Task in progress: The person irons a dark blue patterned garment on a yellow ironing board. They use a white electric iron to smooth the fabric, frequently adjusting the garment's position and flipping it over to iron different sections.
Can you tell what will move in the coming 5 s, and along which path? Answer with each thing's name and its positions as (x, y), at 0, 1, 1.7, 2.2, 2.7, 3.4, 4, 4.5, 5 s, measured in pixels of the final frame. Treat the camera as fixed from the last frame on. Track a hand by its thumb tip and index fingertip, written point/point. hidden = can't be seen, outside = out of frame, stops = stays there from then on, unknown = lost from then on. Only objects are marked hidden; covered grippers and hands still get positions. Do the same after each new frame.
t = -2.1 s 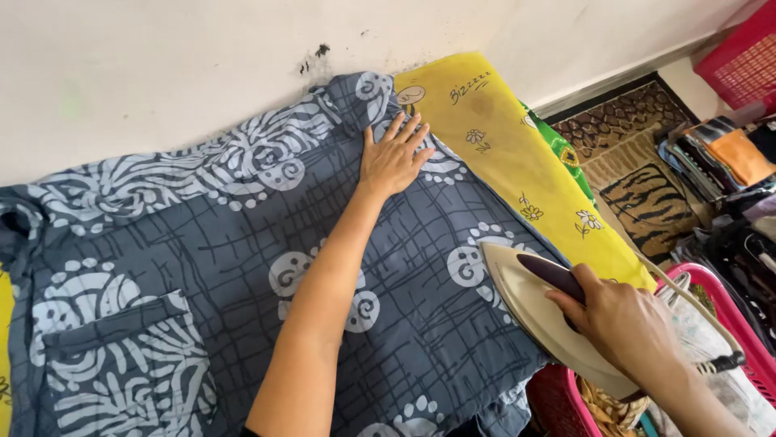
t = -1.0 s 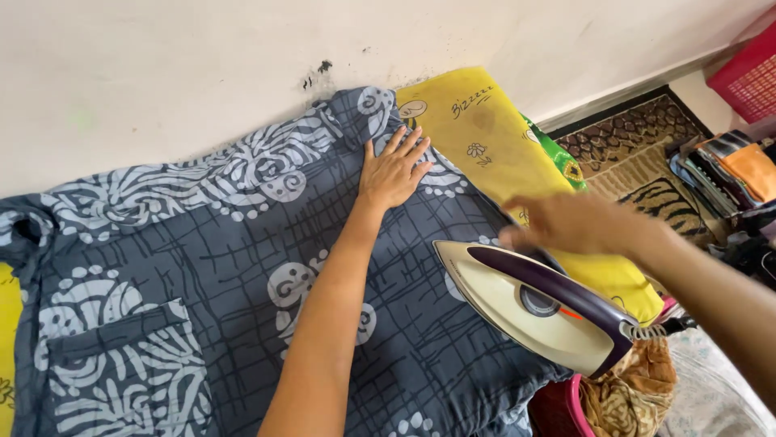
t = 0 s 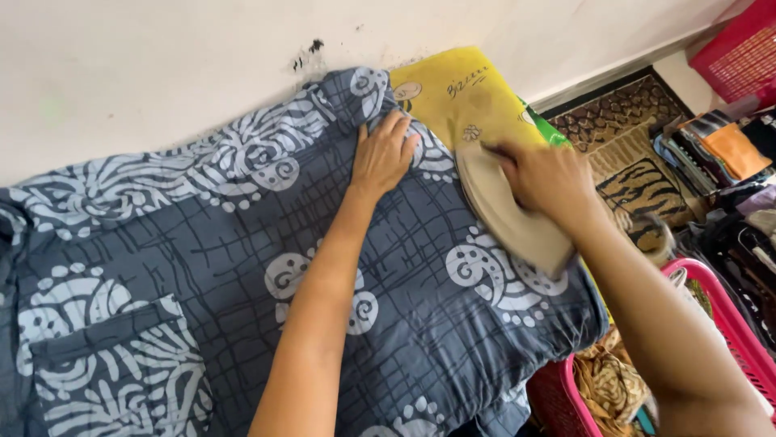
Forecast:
white and purple electric iron: (519, 204) (477, 212) (350, 195) (549, 303) (456, 150) outside outside outside outside
dark blue patterned garment: (279, 273) (279, 273) (294, 305) (301, 311) (302, 323) (237, 354) (203, 394) (208, 396) (239, 372)
left hand: (417, 134)/(411, 121) (223, 293)/(211, 266) outside outside outside outside outside outside outside
right hand: (491, 156)/(493, 144) (458, 193)/(467, 179) (310, 201)/(337, 169) (538, 316)/(538, 276) (419, 236)/(436, 186) outside outside outside outside

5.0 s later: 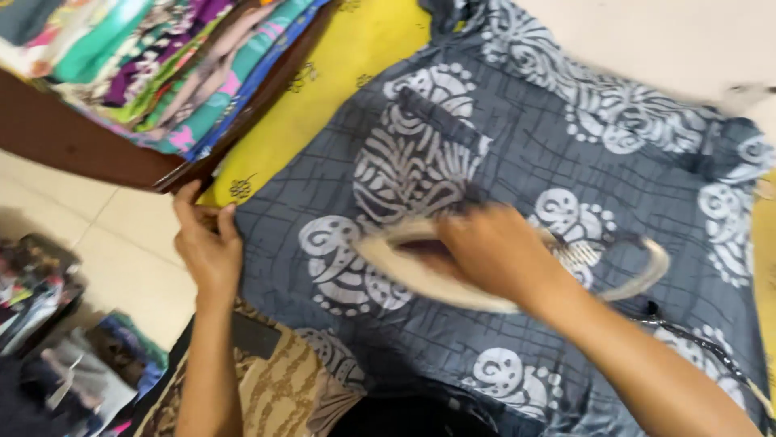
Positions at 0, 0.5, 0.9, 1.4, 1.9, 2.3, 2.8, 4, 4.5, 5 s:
white and purple electric iron: (446, 261) (632, 322) (599, 217) (486, 138) (443, 109) (420, 118) (394, 138) (562, 217) (640, 374) (323, 263)
dark blue patterned garment: (509, 225) (506, 222) (508, 221) (502, 215) (500, 211) (494, 213) (494, 206) (499, 223) (512, 222) (490, 219)
left hand: (228, 205)/(197, 183) (223, 204)/(207, 183) (232, 208)/(214, 183) (418, 68)/(404, 52) (371, 78)/(354, 62) (339, 101)/(327, 62) (310, 134)/(291, 90) (424, 88)/(423, 54) (270, 200)/(251, 204) (231, 212)/(216, 197)
right hand: (437, 254)/(452, 242) (601, 319)/(628, 302) (550, 197)/(586, 194) (466, 121)/(495, 107) (417, 89)/(449, 80) (403, 103)/(433, 88) (370, 117)/(403, 104) (538, 187)/(577, 193) (666, 382)/(653, 372) (296, 226)/(318, 208)

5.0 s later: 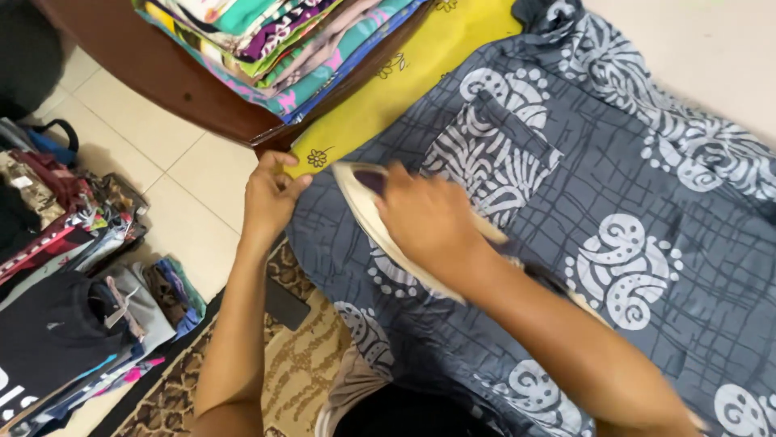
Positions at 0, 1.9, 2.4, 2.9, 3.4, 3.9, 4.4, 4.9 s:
white and purple electric iron: (412, 226) outside outside stops
dark blue patterned garment: (552, 231) (540, 230) (552, 247) (585, 254) (564, 263) (569, 245) (555, 220) (572, 238)
right hand: (376, 196)/(395, 185) outside outside outside outside outside outside outside

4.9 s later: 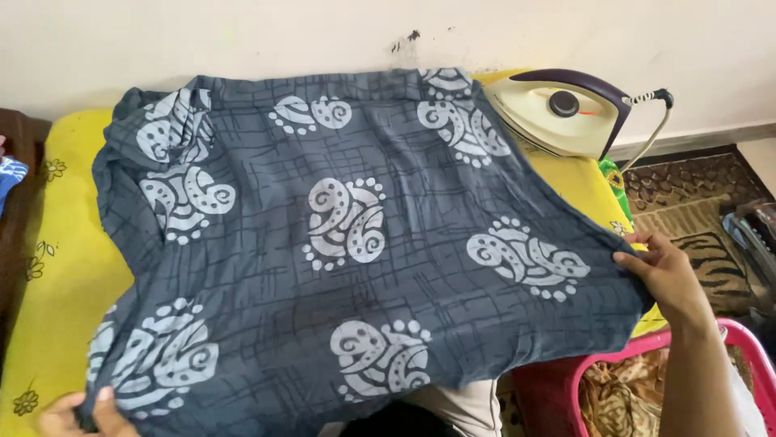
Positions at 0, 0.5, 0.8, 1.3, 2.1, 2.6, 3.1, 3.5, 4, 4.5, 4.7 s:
white and purple electric iron: (559, 112) (559, 112) (559, 112) (559, 112) (599, 223) (563, 184) (581, 269) (527, 142) (538, 261) (470, 217) (496, 291)
dark blue patterned garment: (346, 249) (351, 255) (344, 259) (353, 238) (349, 237) (346, 228) (351, 226) (342, 237) (342, 237) (341, 248) (348, 249)
left hand: (111, 382)/(86, 403) (178, 321)/(145, 294) (434, 241)/(448, 214) (496, 134)/(490, 113) (492, 134)/(496, 112) (498, 120)/(490, 115) (498, 118)/(489, 113) (487, 118)/(492, 110) (197, 245)/(185, 232) (123, 320)/(90, 310) (115, 326)/(88, 331)
right hand: (615, 255)/(626, 244) (625, 256)/(632, 255) (589, 247)/(600, 246) (629, 253)/(614, 244) (593, 202)/(622, 190) (551, 155)/(572, 152) (565, 238)/(595, 240) (517, 106)/(532, 106) (513, 246)/(541, 235) (449, 215)/(472, 195) (472, 308)/(498, 286)

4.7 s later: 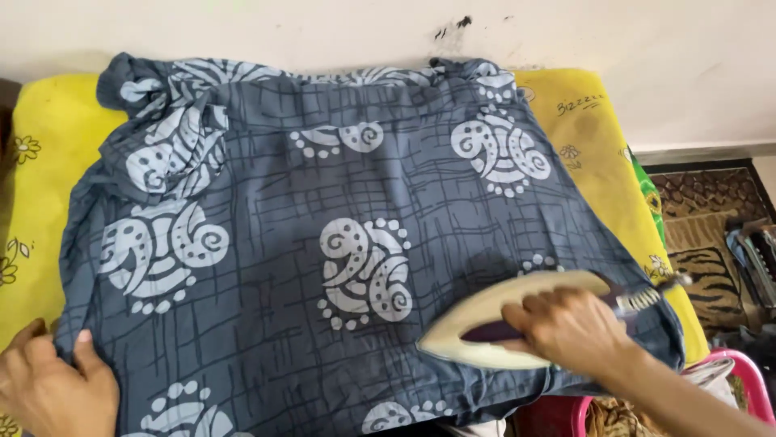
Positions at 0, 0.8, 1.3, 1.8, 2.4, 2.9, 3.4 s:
white and purple electric iron: (519, 322) (531, 316) (534, 152) (410, 299) (284, 327) (217, 282) (528, 217)
dark blue patterned garment: (352, 249) (343, 253) (342, 257) (350, 244) (335, 244) (347, 246) (338, 253)
left hand: (81, 331)/(48, 338) (38, 339)/(34, 372) (66, 343)/(23, 345) (73, 229)/(30, 199) (45, 236)/(37, 206) (63, 427)/outside (30, 432)/outside
right hand: (493, 344)/(524, 320) (509, 325)/(538, 303) (507, 139)/(545, 126) (386, 314)/(393, 296) (249, 358)/(247, 324) (168, 285)/(179, 264) (492, 195)/(531, 179)

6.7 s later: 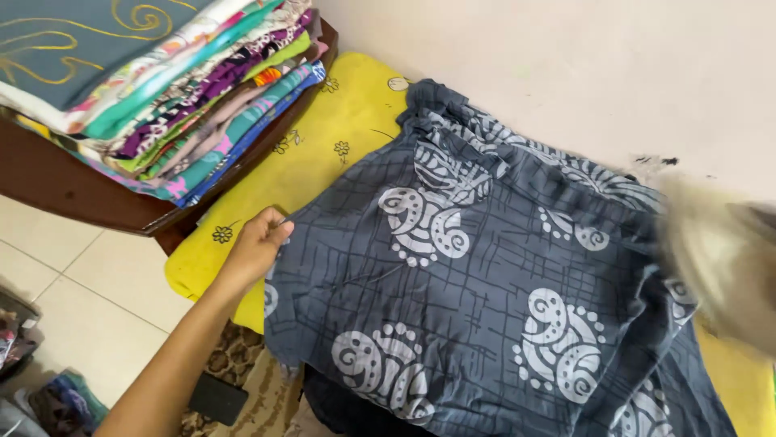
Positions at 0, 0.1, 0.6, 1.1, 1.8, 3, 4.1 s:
white and purple electric iron: (721, 255) (601, 300) (405, 164) (405, 157) (451, 236) (416, 272) (353, 276)
dark blue patterned garment: (497, 279) (495, 278) (484, 271) (481, 261) (488, 264) (489, 255) (468, 249)
left hand: (287, 226)/(286, 233) (289, 230)/(285, 232) (287, 235)/(284, 236) (286, 227)/(285, 233) (376, 142)/(366, 140) (280, 282)/(267, 284) (219, 271)/(199, 252)
right hand: (683, 289)/(711, 288) (608, 276)/(640, 277) (386, 127)/(413, 127) (392, 126)/(419, 122) (451, 212)/(440, 183) (402, 257)/(394, 229) (339, 292)/(339, 263)

